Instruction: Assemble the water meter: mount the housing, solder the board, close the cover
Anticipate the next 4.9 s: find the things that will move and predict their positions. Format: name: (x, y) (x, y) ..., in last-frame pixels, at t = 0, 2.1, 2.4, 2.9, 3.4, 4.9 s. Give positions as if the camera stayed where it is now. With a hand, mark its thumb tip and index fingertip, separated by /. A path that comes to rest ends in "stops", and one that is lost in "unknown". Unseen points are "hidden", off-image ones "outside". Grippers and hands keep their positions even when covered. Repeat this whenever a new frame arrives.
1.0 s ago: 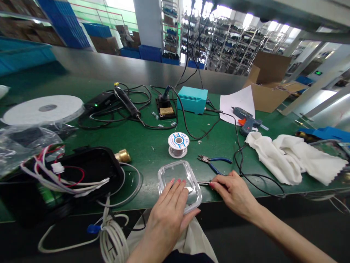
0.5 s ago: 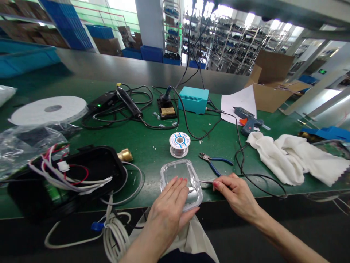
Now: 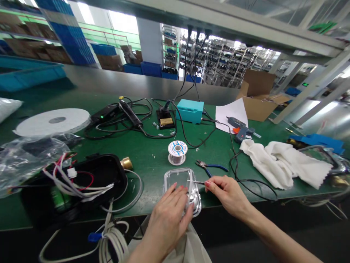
clear plastic cover: (182, 190) hidden (205, 201) (188, 214) (189, 210) (177, 191)
metal tweezers: (202, 183) (219, 152) stops
white rubber gasket: (190, 183) (148, 174) (159, 185) (159, 205) (157, 225) hidden
left hand: (192, 206)/(193, 197) (101, 163)/(118, 168) (143, 199)/(148, 189) (172, 204)/(162, 213) (168, 182)/(149, 208) unknown

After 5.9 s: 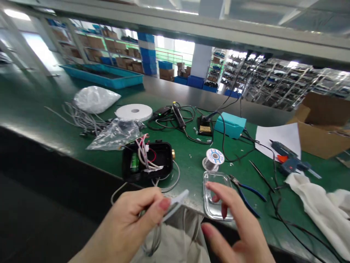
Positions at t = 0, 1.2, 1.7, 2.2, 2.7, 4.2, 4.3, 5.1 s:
white rubber gasket: hidden (128, 140) (132, 138) (134, 157) (132, 164) (134, 166) stops
green circuit board with display: hidden (115, 135) (119, 127) (114, 132) (118, 134) (109, 135) stops
right hand: (210, 221)/(208, 190) (156, 130)/(157, 136) (156, 124)/(155, 130) (162, 143)/(162, 145) (163, 149)/(167, 149) (165, 149)/(168, 147) (164, 149)/(165, 148) (166, 148)/(164, 149)

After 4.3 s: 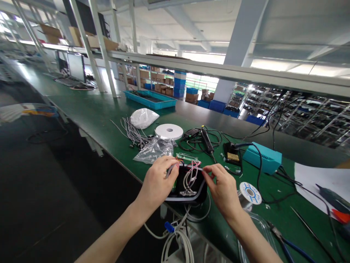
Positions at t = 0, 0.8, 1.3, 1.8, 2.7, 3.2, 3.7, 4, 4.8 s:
green circuit board with display: (188, 157) (188, 157) (188, 157) (188, 157) (188, 157) (177, 160) (189, 153) (195, 159) (199, 164)
left hand: (179, 166)/(183, 166) (174, 168)/(176, 168) (172, 169)/(172, 170) (175, 168)/(171, 168) (175, 200)/(167, 175) (172, 157)/(175, 160) (188, 163)/(182, 142) (191, 173)/(187, 147) (193, 177)/(189, 151)
right hand: (205, 173)/(204, 172) (205, 172)/(203, 173) (205, 173)/(203, 172) (202, 170)/(203, 168) (201, 200)/(203, 177) (204, 178)/(207, 166) (212, 168)/(210, 160) (199, 166)/(194, 165) (229, 165)/(229, 162)

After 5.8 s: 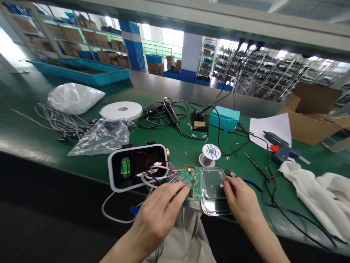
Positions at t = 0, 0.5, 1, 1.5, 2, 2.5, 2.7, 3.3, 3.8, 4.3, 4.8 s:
clear plastic cover: (215, 191) (208, 189) (213, 187) (216, 196) (215, 196) (215, 197) (216, 197) (216, 195) (207, 195) stops
white rubber gasket: (138, 168) (138, 168) (141, 167) (160, 174) (159, 175) (158, 173) (159, 174) (155, 171) stops
green circuit board with display: (190, 183) (192, 185) (197, 183) (212, 179) (213, 183) (213, 186) (213, 187) (208, 180) (208, 171) (206, 181) (207, 184)
black water meter housing with brass pipe: (138, 168) (138, 168) (140, 167) (160, 174) (159, 175) (158, 173) (159, 174) (155, 171) stops
left hand: (177, 201)/(189, 190) (175, 201)/(186, 189) (117, 152)/(125, 143) (135, 167)/(140, 157) (159, 191)/(131, 163) (150, 190)/(127, 165) (144, 189)/(130, 167) (195, 195)/(202, 187) (194, 186)/(199, 179) (193, 196)/(201, 189) (194, 201)/(202, 192)
right hand: (226, 182)/(224, 179) (191, 204)/(199, 165) (198, 199)/(203, 165) (214, 191)/(214, 164) (216, 194)/(215, 168) (215, 199)/(215, 171) (215, 199)/(215, 171) (221, 193)/(223, 170) (221, 194)/(219, 188) (222, 192)/(219, 176) (214, 198)/(210, 179)

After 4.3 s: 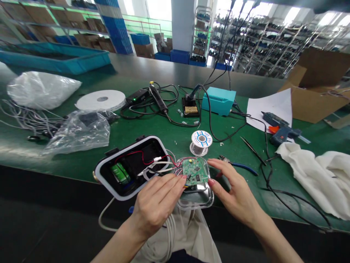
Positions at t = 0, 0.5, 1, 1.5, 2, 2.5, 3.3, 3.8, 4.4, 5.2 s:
left hand: (180, 189)/(187, 182) (181, 194)/(189, 185) (181, 194)/(190, 183) (183, 193)/(189, 183) (183, 194)/(190, 184) (189, 191)/(193, 178) (186, 191)/(193, 180) (188, 191)/(193, 180) (189, 189)/(194, 179) (189, 188)/(192, 179)
right hand: (212, 183)/(209, 165) (203, 189)/(199, 169) (203, 189)/(199, 169) (202, 187)/(198, 168) (201, 185)/(197, 168) (200, 183)/(196, 167) (201, 184)/(196, 169) (201, 184)/(196, 169) (202, 181)/(196, 168) (217, 138)/(210, 136)

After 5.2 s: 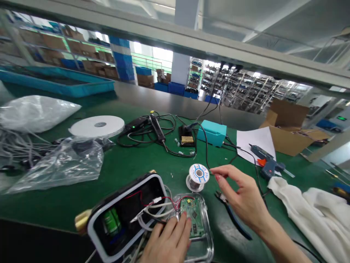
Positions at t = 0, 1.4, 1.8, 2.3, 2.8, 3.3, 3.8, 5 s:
black electric screwdriver: (157, 128) (168, 96) (207, 120) (207, 131) (219, 133) (259, 179) (261, 187) (260, 185)
right hand: (218, 178)/(211, 175) (153, 104)/(156, 105) (190, 113)/(189, 112) (187, 132)/(189, 129) (197, 133)/(200, 129) (259, 166)/(253, 153) (259, 178)/(255, 169) (255, 179)/(246, 170)

